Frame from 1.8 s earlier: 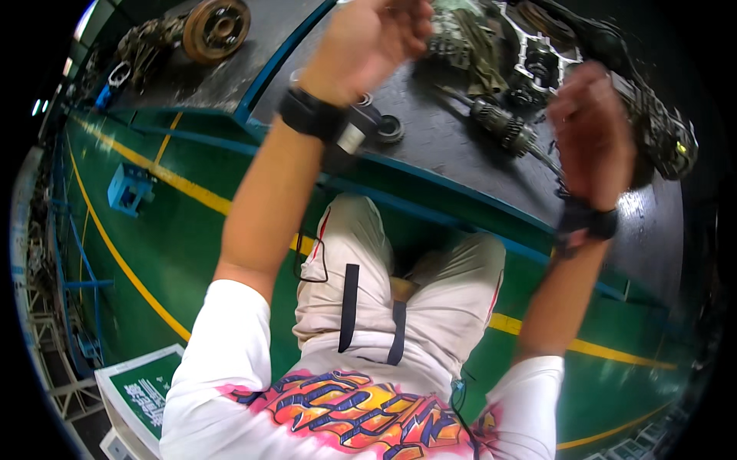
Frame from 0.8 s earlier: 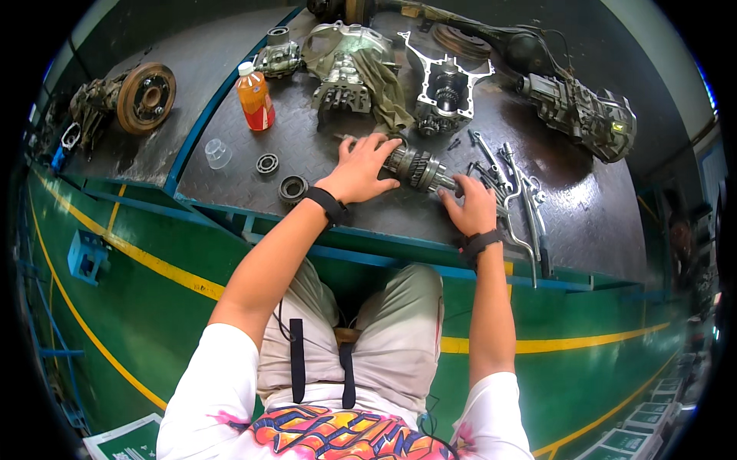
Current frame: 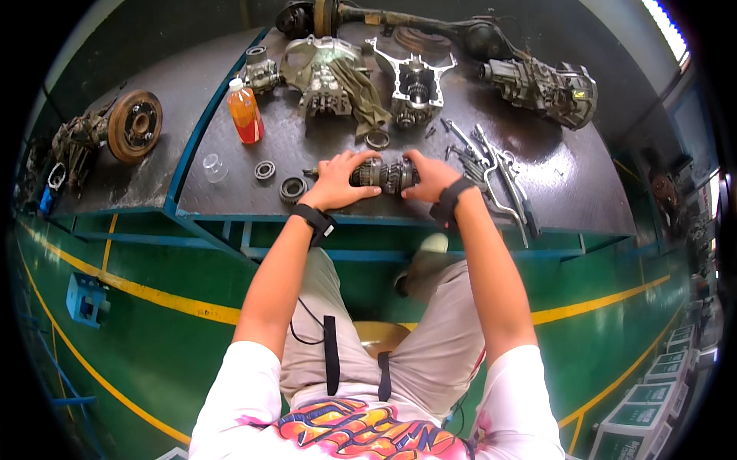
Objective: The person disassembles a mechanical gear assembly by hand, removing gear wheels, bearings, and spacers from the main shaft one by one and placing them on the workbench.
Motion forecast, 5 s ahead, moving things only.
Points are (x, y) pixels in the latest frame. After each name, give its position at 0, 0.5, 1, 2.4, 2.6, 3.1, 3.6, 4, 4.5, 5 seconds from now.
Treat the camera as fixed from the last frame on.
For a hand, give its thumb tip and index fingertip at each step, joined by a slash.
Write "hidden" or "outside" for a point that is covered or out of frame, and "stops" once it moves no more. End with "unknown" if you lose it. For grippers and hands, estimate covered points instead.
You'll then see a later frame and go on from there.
long splined steel main shaft: (409, 176) (413, 173) (403, 174) (418, 182) (429, 179) (430, 182) stops
short input shaft with helical gear: (336, 174) hidden hidden (349, 175) (358, 170) (363, 179) (369, 177) (373, 175) (364, 173) (362, 174)
large stacked gear cluster: (401, 176) (402, 172) (395, 173) (408, 181) (419, 178) (422, 183) stops
left hand: (377, 194)/(379, 159) (373, 180)/(372, 153) (379, 176)/(376, 149) (381, 198)/(387, 164) (392, 198)/(396, 164) (401, 195)/(402, 163) (403, 188)/(403, 158) (378, 183)/(379, 152) (281, 378)/(289, 378) (284, 401)/(287, 401)
right hand: (402, 193)/(406, 158) (431, 93)/(380, 90) (498, 166)/(487, 153) (428, 192)/(428, 174) (434, 194)/(435, 172) (424, 201)/(423, 163) (421, 196)/(424, 158) (419, 195)/(423, 158) (419, 193)/(423, 157) (479, 234)/(477, 216)

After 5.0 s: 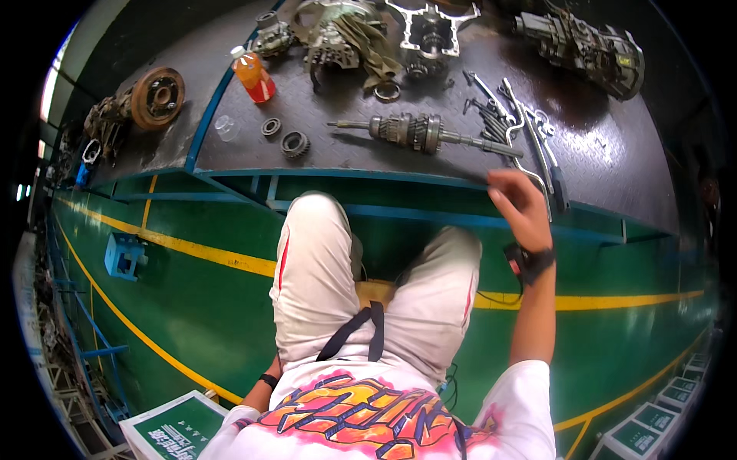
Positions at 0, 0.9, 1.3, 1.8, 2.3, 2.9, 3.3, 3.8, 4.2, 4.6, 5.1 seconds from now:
long splined steel main shaft: (440, 136) (440, 136) (440, 136) (440, 136) (440, 136) (431, 136) (439, 137) (447, 141) (440, 134) (428, 129) (426, 130)
left hand: (294, 352)/(297, 352) (270, 400)/(264, 397) (270, 367)/(273, 367) (101, 375)/(103, 352) unknown
right hand: (489, 196)/(489, 176) (498, 253)/(497, 240) (537, 254)/(527, 213) unknown

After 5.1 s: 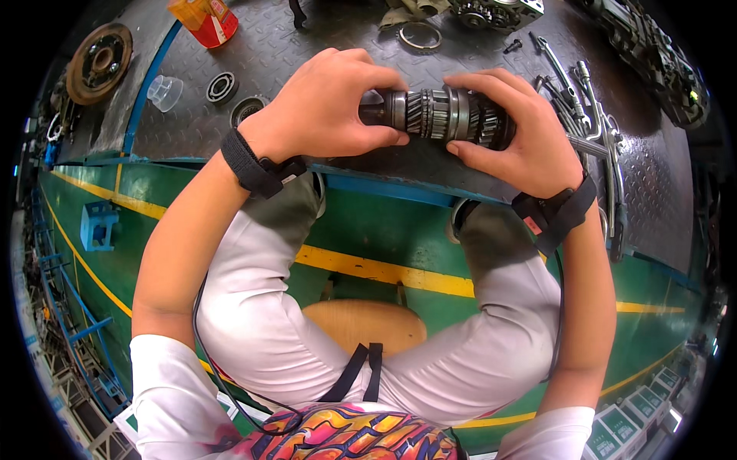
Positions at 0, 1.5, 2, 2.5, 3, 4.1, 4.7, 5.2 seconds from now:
long splined steel main shaft: (495, 124) (513, 124) (512, 130) (506, 127) (518, 130) (512, 128) stops
short input shaft with helical gear: (382, 109) (332, 109) (367, 77) (311, 55) (312, 43) stops
small cylindrical needle bearing: hidden (438, 103) (408, 91) (382, 81) stops
small helical gear wheel: (473, 116) (486, 114) (486, 112) (482, 111) (482, 114) (462, 117) (449, 110) (379, 118)
thin brass synchronizer ring: hidden hidden hidden hidden hidden (453, 115) (441, 109) (372, 116)
toothed synchronizer hub: hidden (449, 108) (460, 102) (454, 102) (450, 102) (423, 112) (417, 108) (359, 114)
internally splined synchronizer sleeve ring: (456, 114) (465, 111) (470, 106) (466, 106) (463, 107) (440, 113) (431, 109) (364, 115)
large stacked gear cluster: (495, 123) (515, 134) (546, 148) (542, 145) (530, 141) (515, 133) stops
left hand: (388, 133)/(399, 91) (355, 120)/(355, 88) (332, 101)/(366, 54) (284, 73)/(325, 38) (371, 111)/(427, 69) (437, 136)/(462, 91) (443, 139)/(459, 89) (359, 139)/(382, 96)
right hand: (461, 144)/(455, 85) (478, 143)/(478, 87) (469, 132)/(475, 78) (467, 130)/(471, 76) (486, 150)/(495, 75) (485, 158)/(490, 90) stops

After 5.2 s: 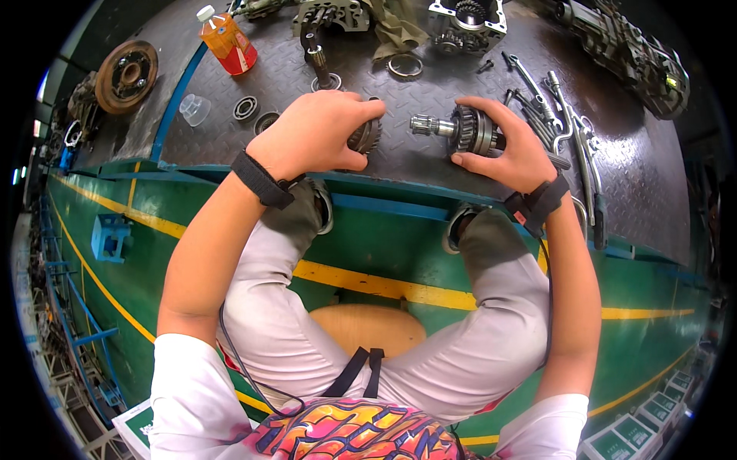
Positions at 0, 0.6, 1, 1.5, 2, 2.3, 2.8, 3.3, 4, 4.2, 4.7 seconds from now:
small helical gear wheel: (373, 135) (365, 128) (373, 132) (397, 127) stops
thin brass synchronizer ring: (367, 133) (358, 127) (366, 128) (337, 133) (362, 138) stops
toothed synchronizer hub: (356, 131) (344, 126) (352, 127) (322, 131) (306, 130) (311, 134) (327, 132) (320, 131) stops
internally splined synchronizer sleeve ring: (360, 132) (350, 127) (356, 128) (327, 132) (309, 130) (313, 133) (329, 128) (297, 105) (292, 95) stops
left hand: (357, 151)/(374, 117) (339, 140)/(364, 107) (347, 139)/(374, 109) (311, 148)/(334, 114) (300, 145)/(321, 110) (290, 146)/(314, 113) (315, 147)/(344, 108) (284, 129)/(315, 80) (285, 118)/(302, 71) (295, 110)/(303, 75) (371, 116)/(380, 95)

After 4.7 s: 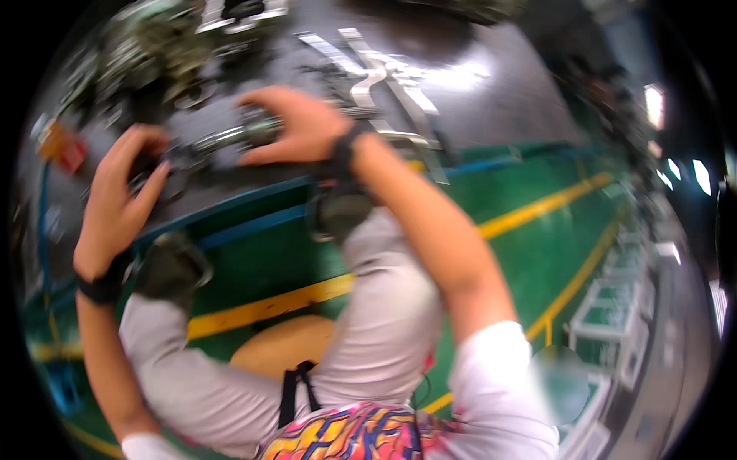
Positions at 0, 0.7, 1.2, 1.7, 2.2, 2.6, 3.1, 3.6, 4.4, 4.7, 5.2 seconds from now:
long splined steel main shaft: (271, 129) (273, 128) (285, 113) (284, 113) (290, 115) (287, 114) (292, 112) (280, 116) (287, 114) (282, 114) (266, 113)
large stacked gear cluster: (264, 128) (267, 128) (281, 113) (279, 114) (277, 117) (277, 117) (276, 114) (265, 118) (275, 116) (272, 116) (279, 109)
left hand: (160, 163)/(160, 140) (209, 152)/(206, 123) (216, 138)/(213, 116) (193, 133)/(208, 116) (243, 136)/(249, 109) (241, 135)/(243, 114) (240, 131)/(243, 109) (216, 137)/(218, 117) (230, 135)/(234, 117) (237, 136)/(238, 118) (232, 133)/(231, 116)
right hand: (250, 161)/(250, 101) (262, 158)/(250, 100) (274, 142)/(264, 94) (274, 143)/(266, 93) (285, 147)/(272, 91) (291, 143)/(277, 89) (321, 117)/(326, 99) (294, 122)/(305, 108) (285, 147)/(266, 84) (270, 145)/(249, 86) (267, 135)/(261, 99)

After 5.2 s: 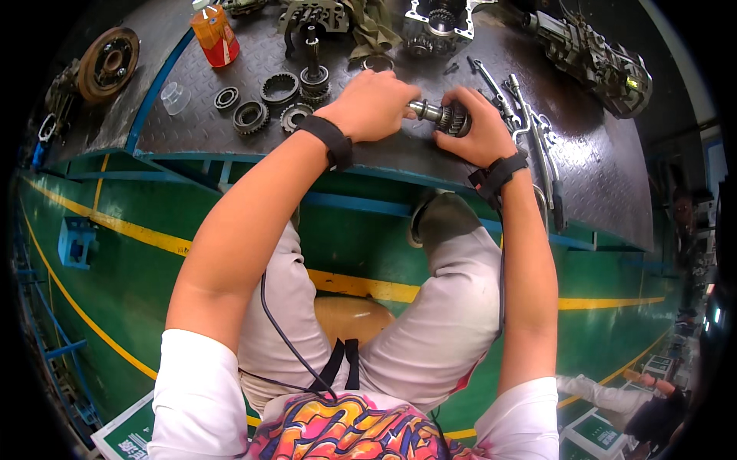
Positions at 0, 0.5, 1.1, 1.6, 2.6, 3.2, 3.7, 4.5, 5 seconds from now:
long splined steel main shaft: (447, 117) (437, 112) (395, 93) (363, 88) (446, 96) (422, 83) stops
large stacked gear cluster: (457, 120) (457, 117) (466, 127) (478, 127) (477, 120) (452, 128) (450, 124) (456, 124) (447, 125)
left hand: (406, 117)/(409, 102) (402, 113)/(405, 100) (356, 68)/(345, 77) (313, 59)/(314, 77) (415, 77)/(417, 69) (390, 115)/(387, 102) (394, 123)/(390, 105) stops
right hand: (439, 135)/(445, 103) (444, 127)/(446, 107) (457, 131)/(459, 111) (471, 135)/(473, 114) (469, 135)/(470, 97) (455, 146)/(428, 97) (444, 146)/(446, 92) (450, 136)/(453, 97) (437, 142)/(434, 100)

